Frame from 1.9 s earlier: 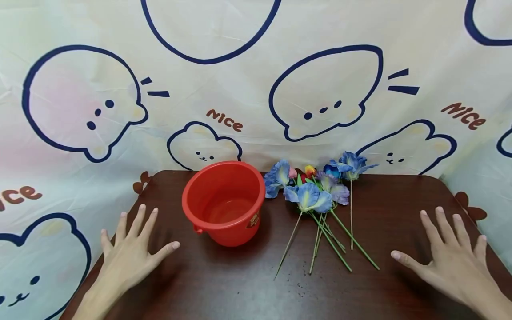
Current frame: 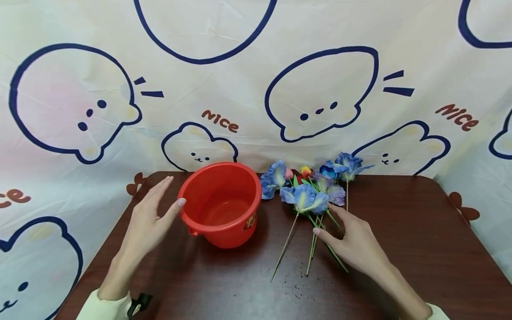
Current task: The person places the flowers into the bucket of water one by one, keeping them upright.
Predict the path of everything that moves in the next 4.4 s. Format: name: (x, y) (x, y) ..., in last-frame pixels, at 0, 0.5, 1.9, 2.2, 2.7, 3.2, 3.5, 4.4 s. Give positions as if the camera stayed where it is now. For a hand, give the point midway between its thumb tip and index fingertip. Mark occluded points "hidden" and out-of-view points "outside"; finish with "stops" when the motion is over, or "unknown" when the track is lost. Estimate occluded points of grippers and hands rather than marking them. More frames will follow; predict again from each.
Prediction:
blue iris flower: (302, 205) (302, 205) (301, 202) (303, 198) (309, 171) (300, 136) (277, 115) (219, 131)
left hand: (174, 188) (180, 185) (176, 193) (175, 195) (177, 198) (177, 194) stops
right hand: (317, 216) (302, 218) (288, 221) (291, 217) (296, 195) (286, 161) (266, 143) (217, 155)

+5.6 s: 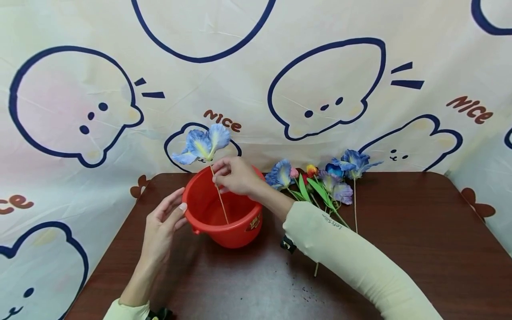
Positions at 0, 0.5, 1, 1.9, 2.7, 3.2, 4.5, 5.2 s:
blue iris flower: (207, 153) (205, 162) (205, 163) (209, 166) stops
right hand: (208, 175) (207, 183) (209, 183) (214, 182) (252, 169) (292, 176) (333, 194) (331, 203)

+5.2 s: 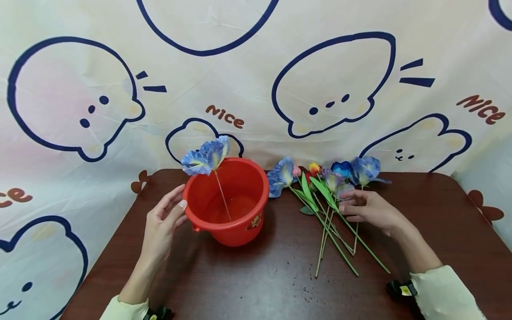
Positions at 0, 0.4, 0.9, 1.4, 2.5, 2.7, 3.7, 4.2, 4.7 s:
yellow-red tulip: (333, 202) (333, 202) (336, 199) (334, 196) (312, 173) (299, 169) (247, 149) (228, 138) (219, 123)
right hand: (334, 203) (330, 208) (333, 203) (331, 200) (306, 173) (294, 170) (241, 150) (222, 139) (215, 125)

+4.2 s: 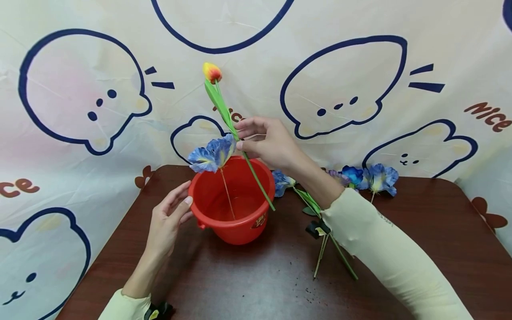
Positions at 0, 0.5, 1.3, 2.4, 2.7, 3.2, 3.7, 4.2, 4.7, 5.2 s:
yellow-red tulip: (237, 136) (228, 122) (231, 153) (227, 165) (229, 166) (237, 170) stops
right hand: (230, 137) (224, 123) (226, 156) (222, 170) (225, 164) (240, 156) (277, 154) (319, 161) (356, 171) (378, 180)

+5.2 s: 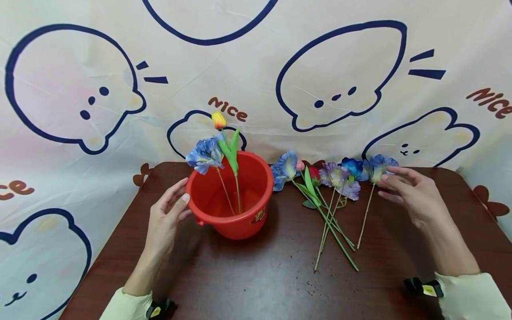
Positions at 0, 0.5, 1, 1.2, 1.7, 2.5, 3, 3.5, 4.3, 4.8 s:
blue iris flower: (377, 174) (377, 174) (377, 174) (380, 176) (387, 164) (374, 147) (334, 130) (309, 114) (270, 104) (248, 120)
right hand: (378, 172) (375, 182) (370, 189) (367, 190) (371, 183) (360, 169) (321, 154) (293, 137) (258, 129) (242, 142)

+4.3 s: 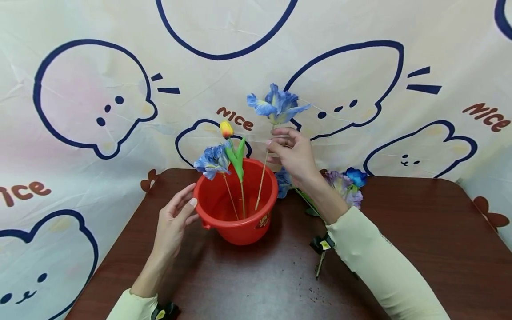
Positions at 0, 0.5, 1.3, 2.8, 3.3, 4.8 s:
blue iris flower: (276, 114) (255, 128) (242, 137) (251, 150) stops
right hand: (264, 137) (248, 149) (237, 159) (276, 154) (298, 162) (331, 189)

